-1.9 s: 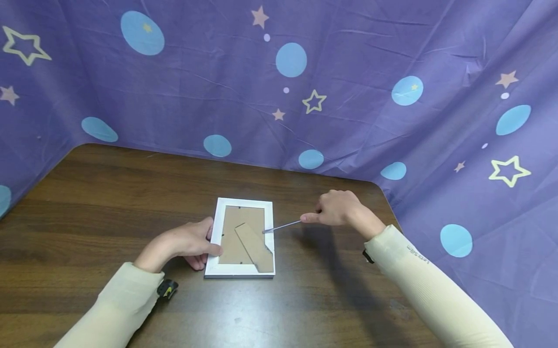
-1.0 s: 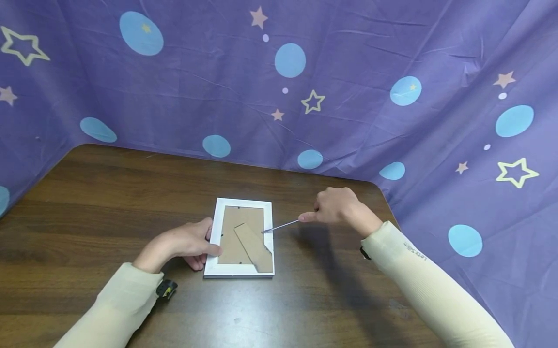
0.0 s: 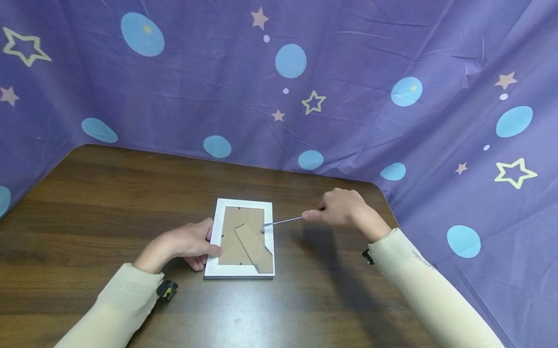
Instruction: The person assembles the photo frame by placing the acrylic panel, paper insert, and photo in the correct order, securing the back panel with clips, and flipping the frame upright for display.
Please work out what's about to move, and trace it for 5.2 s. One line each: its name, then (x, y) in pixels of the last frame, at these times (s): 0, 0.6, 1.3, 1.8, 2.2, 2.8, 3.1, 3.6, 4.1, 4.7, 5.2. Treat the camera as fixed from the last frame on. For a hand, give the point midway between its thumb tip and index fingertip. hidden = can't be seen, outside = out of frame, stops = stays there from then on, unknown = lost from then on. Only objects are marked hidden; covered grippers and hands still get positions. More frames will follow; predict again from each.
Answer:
rectangular photo frame: (242, 236) (242, 236) (242, 236) (242, 236) (242, 236) (242, 236) (242, 236) (242, 236) (242, 236) (249, 230) (250, 221)
black and yellow screwdriver: (304, 217) (318, 210) (329, 216) (336, 217) (338, 219) (338, 223) (338, 225) (343, 225) stops
left hand: (210, 248) (210, 248) (210, 248) (210, 247) (211, 247) (211, 246) (210, 247) (209, 249) (208, 252) (213, 239) (216, 223)
right hand: (304, 218) (320, 218) (324, 225) (329, 223) (333, 225) (331, 230) (332, 232) (324, 214) (278, 226) (265, 237) (265, 234)

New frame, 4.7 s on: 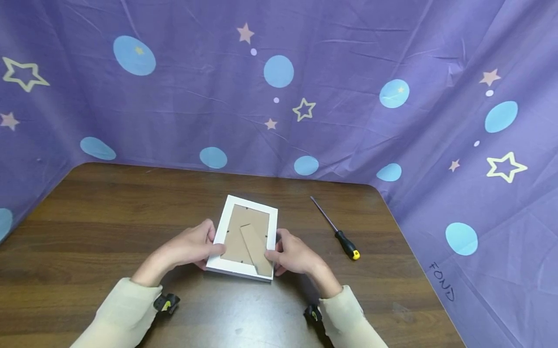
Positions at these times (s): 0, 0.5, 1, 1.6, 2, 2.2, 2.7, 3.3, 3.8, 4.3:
rectangular photo frame: (246, 237) (247, 228) (241, 220) (238, 215) (242, 214) (245, 214) (255, 217) (267, 227) (270, 233) (268, 237)
left hand: (211, 248) (214, 231) (210, 217) (215, 216) (226, 221) (229, 223) (243, 235) (256, 259) (262, 267) (266, 272)
right hand: (263, 243) (263, 240) (269, 227) (275, 211) (279, 207) (281, 206) (285, 204) (287, 204) (288, 207) (289, 211)

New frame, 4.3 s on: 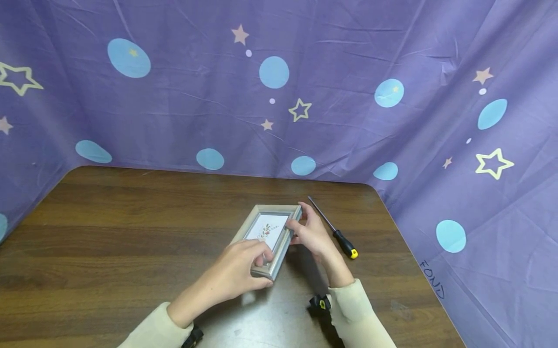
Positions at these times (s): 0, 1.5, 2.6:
left hand: (264, 272) (230, 255) (230, 257)
right hand: (286, 211) (281, 220) (277, 228)

